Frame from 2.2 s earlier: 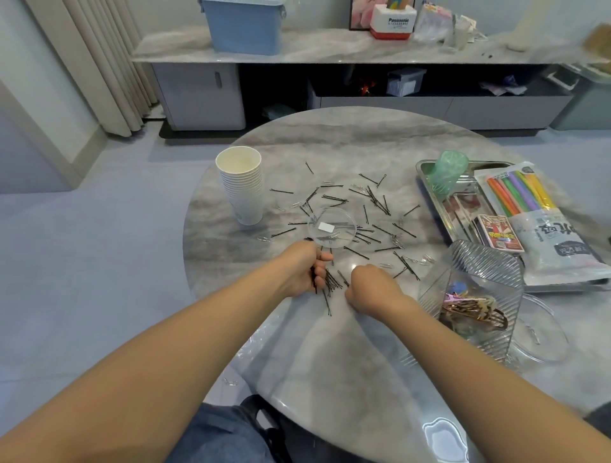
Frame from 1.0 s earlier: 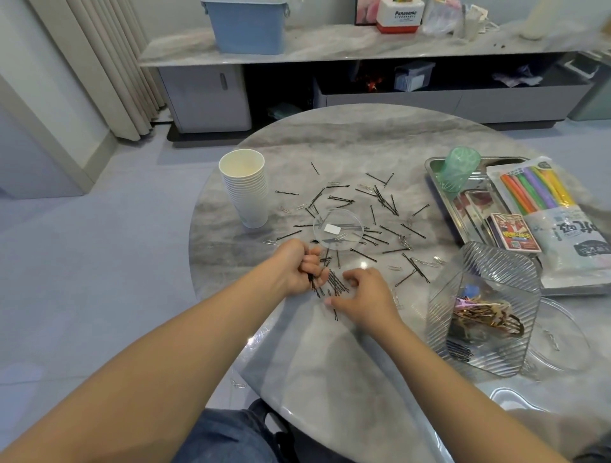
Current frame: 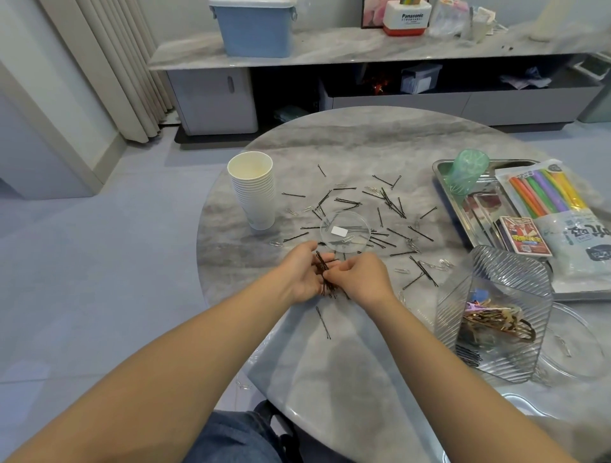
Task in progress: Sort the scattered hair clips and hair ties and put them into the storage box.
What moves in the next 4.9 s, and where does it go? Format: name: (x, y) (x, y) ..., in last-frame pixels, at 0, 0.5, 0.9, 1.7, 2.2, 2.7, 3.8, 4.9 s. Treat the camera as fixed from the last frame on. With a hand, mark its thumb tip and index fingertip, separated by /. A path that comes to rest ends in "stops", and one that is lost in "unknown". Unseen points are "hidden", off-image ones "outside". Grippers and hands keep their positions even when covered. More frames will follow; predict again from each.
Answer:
bunch of black bobby pins: (323, 273) (317, 274) (316, 274) (301, 277) (295, 273) (300, 278) (297, 273) (312, 279)
left hand: (317, 246)/(334, 259) (316, 252)/(324, 256) (311, 246)/(333, 254) (299, 248)/(313, 257) (292, 243)/(307, 252) (298, 248)/(312, 258) (290, 242)/(305, 252) (307, 247)/(321, 258)
right hand: (328, 274)/(327, 281) (324, 293)/(335, 283) (342, 290)/(349, 283) (326, 289)/(334, 295) (322, 285)/(329, 281) (338, 299)/(351, 301) (316, 252)/(317, 257) (330, 264)/(332, 265)

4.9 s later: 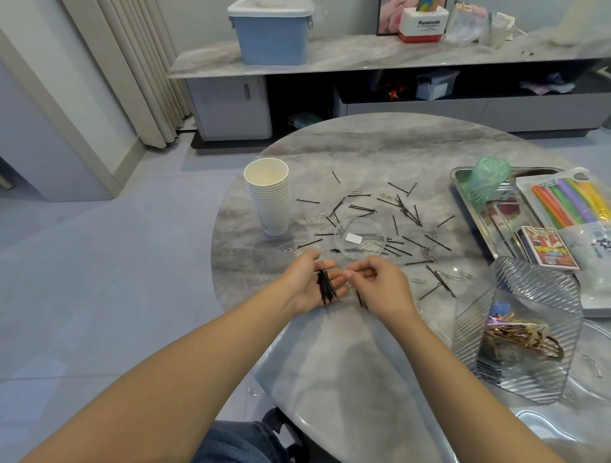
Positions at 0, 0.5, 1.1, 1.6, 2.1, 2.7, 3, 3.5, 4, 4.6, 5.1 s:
bunch of black bobby pins: (326, 286) (325, 285) (329, 286) (295, 269) (299, 262) (240, 286) (245, 289) (258, 287) (309, 266) (311, 255) (322, 254)
left hand: (321, 254)/(335, 266) (322, 254)/(335, 264) (324, 254)/(338, 265) (286, 242)/(301, 248) (291, 239)/(304, 244) (236, 271)/(251, 262) (239, 276)/(254, 265) (254, 275)/(267, 266) (300, 241)/(319, 246) (305, 234)/(316, 233) (316, 232)/(326, 232)
right hand: (345, 272)/(346, 273) (360, 296)/(367, 304) (337, 278)/(339, 289) (313, 241)/(310, 233) (304, 247)/(307, 254) (238, 324)/(258, 320) (247, 313)/(260, 310) (298, 294)/(303, 302) (323, 239)/(326, 247) (318, 229)/(332, 206) (348, 227)/(346, 229)

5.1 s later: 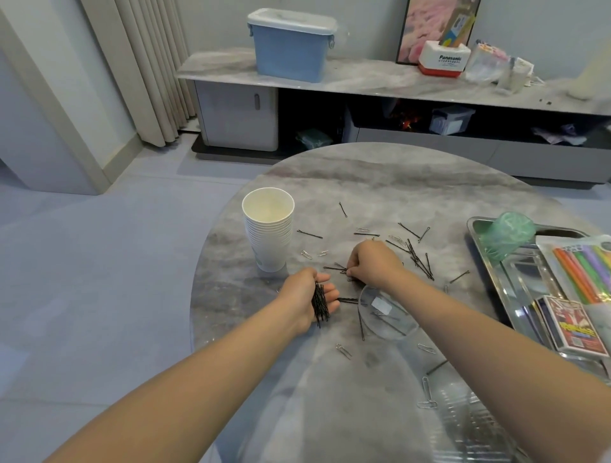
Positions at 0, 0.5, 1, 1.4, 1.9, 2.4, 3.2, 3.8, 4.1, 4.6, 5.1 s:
bunch of black bobby pins: (320, 303) (324, 305) (325, 298) (327, 302) (332, 302) (449, 336) (506, 395) (526, 406) (544, 428) outside outside
left hand: (316, 276)/(328, 278) (320, 277)/(333, 281) (318, 272)/(333, 277) (319, 275)/(342, 283) (333, 279)/(343, 285) (444, 311)/(465, 309) (490, 371)/(511, 370) (497, 372)/(542, 379) (525, 404)/(578, 414) outside outside
right hand: (352, 270)/(350, 272) (352, 279)/(350, 280) (344, 264)/(340, 265) (330, 289)/(330, 287) (339, 323)/(329, 276) (491, 362)/(470, 372) (530, 393)/(519, 402) (542, 420)/(526, 410) (571, 449)/(531, 417) outside outside

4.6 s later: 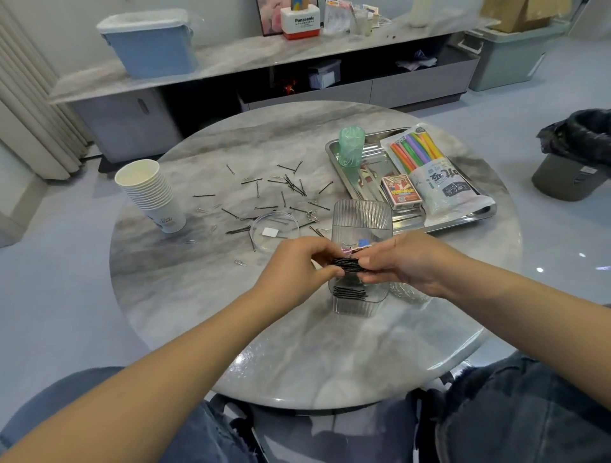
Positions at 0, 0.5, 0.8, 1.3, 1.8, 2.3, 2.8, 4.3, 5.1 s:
bunch of black bobby pins: (348, 264) (350, 279) (351, 283) (352, 291) stops
clear round plastic lid with white sticker: (274, 232) (274, 232) (274, 232) (274, 232) (273, 231) (273, 229) (260, 225) (218, 249) (218, 249)
left hand: (341, 271)/(347, 256) (343, 279)/(345, 269) (342, 278)/(338, 271) (343, 268)/(339, 267) (310, 227)/(306, 224) (301, 250)/(300, 212) (277, 245)/(273, 194) (236, 231)/(240, 222) (283, 191)/(281, 187)
right hand: (360, 266)/(352, 262) (362, 274)/(350, 267) (357, 282)/(348, 275) (364, 267)/(349, 269) (311, 217)/(306, 213) (314, 208)/(323, 221) (310, 209)/(304, 207) (283, 215)/(275, 211) (281, 182)/(281, 190)

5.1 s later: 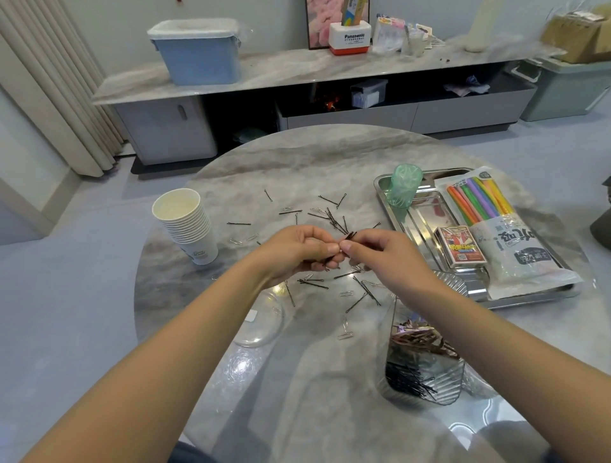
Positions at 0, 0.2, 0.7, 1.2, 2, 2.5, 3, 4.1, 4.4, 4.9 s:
small bunch of black bobby pins: (346, 241) (343, 257) (354, 244) (360, 236) (381, 231) (390, 231) (406, 233) (414, 237) (414, 243) (415, 242)
left hand: (338, 249)/(336, 244) (299, 266)/(301, 261) (283, 280)/(292, 281) (347, 251)/(347, 260) (308, 276)/(310, 272) (362, 238)/(367, 241) (333, 266)/(336, 270) (387, 244)/(379, 251) (357, 280)/(350, 282) (343, 292)/(344, 286)
right hand: (339, 241)/(338, 250) (340, 248)/(341, 257) (347, 248)/(343, 246) (353, 243)/(346, 242) (374, 228)/(366, 244) (372, 223)/(369, 236) (397, 221)/(396, 233) (394, 224)/(387, 227) (408, 225)/(411, 227) (405, 225)/(404, 222)

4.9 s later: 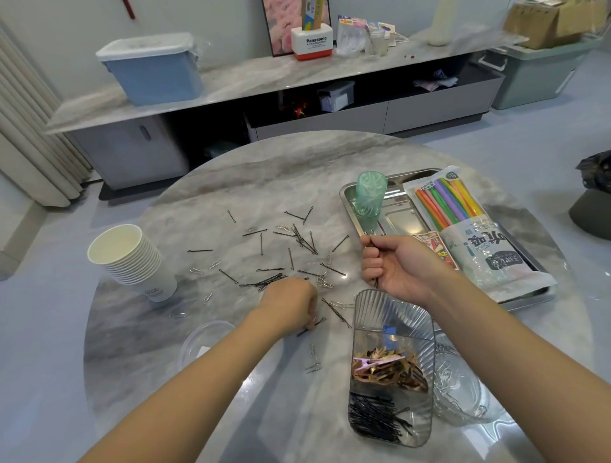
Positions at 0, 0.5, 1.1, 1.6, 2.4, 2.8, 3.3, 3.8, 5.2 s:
small bunch of black bobby pins: (376, 262) (375, 261) (376, 260) (375, 259) (371, 246) (373, 256) (377, 245) (377, 253) (355, 253)
left hand: (311, 318)/(311, 311) (328, 308)/(335, 307) (328, 307)/(322, 305) (323, 296)/(317, 306) (347, 254)/(340, 257) (345, 246)/(347, 257) (320, 259)/(326, 260) (329, 255)/(335, 260) (274, 279)/(273, 274)
right hand: (365, 243)/(362, 241) (365, 241)/(360, 241) (365, 241)/(360, 240) (363, 239)/(359, 241) (346, 243)/(353, 250) (367, 239)/(362, 244) (366, 230)/(367, 239) (363, 235)/(370, 242) (345, 236)/(350, 241)

